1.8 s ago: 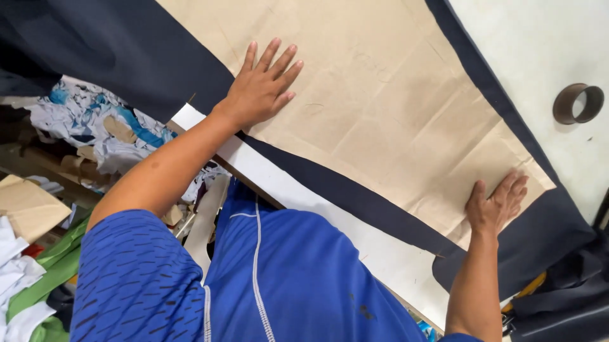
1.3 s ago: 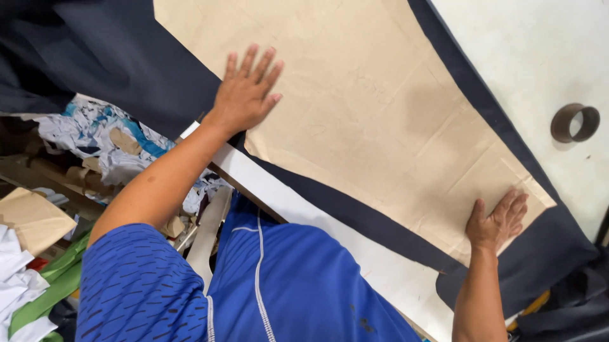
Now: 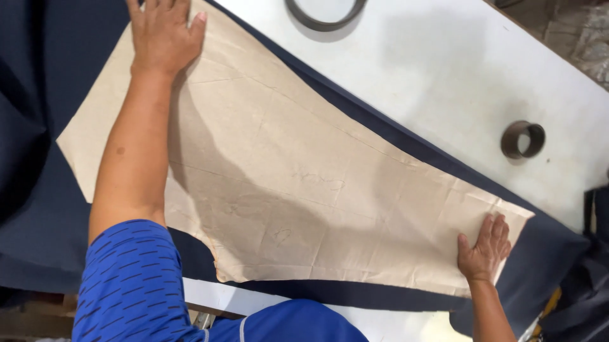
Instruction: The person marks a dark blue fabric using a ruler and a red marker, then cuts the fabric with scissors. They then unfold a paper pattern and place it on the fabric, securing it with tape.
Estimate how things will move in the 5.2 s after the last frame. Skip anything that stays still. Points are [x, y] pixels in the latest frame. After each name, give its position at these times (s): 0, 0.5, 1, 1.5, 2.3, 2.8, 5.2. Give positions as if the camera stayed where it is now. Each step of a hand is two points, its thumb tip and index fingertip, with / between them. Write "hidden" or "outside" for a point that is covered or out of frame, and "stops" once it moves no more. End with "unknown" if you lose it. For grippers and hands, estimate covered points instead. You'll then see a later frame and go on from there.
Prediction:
small dark metal ring weight: [522, 140] [522, 140] [522, 140] [522, 140] [522, 140] [523, 194] [467, 244]
left hand: [203, 16]/outside [396, 216]/[411, 198] [439, 267]/[445, 241] [429, 259]/[444, 238] [423, 259]/[433, 234] [431, 262]/[442, 238] unknown
right hand: [460, 236]/[492, 216] [444, 229]/[477, 212] [438, 223]/[474, 210] [494, 260]/[514, 249] [499, 173]/[517, 158] [502, 208]/[507, 207] [426, 334]/[440, 330]

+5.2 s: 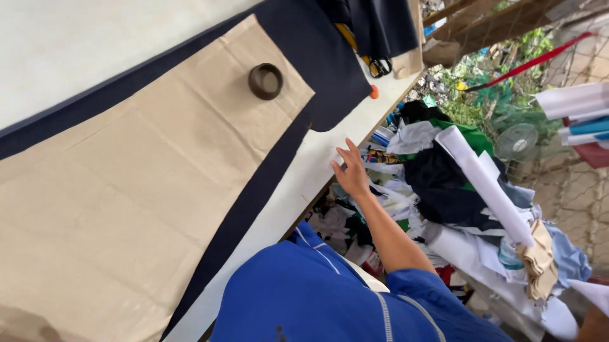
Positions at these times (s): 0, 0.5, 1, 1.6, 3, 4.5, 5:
large dark metal ring weight: hidden hidden hidden outside outside [52, 272] [34, 276]
orange-red tailor's chalk: [374, 92] [374, 99] [373, 106] [373, 105] hidden hidden hidden
right hand: [333, 160]/[337, 147] [373, 90]/[377, 79] [380, 93]/[379, 84] [374, 105]/[375, 97] outside [86, 246]/[87, 225] [318, 113]/[319, 104]

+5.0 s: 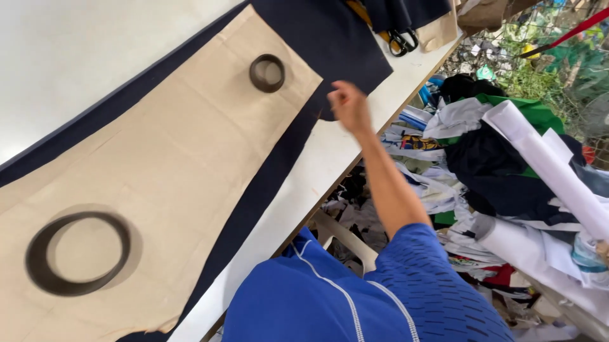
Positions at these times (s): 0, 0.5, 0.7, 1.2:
black-handled scissors: [401, 40] [400, 36] [400, 43] [402, 82]
right hand: [332, 93]/[333, 83] [403, 41]/[408, 35] [401, 56]/[410, 45] [404, 99]/[408, 97]

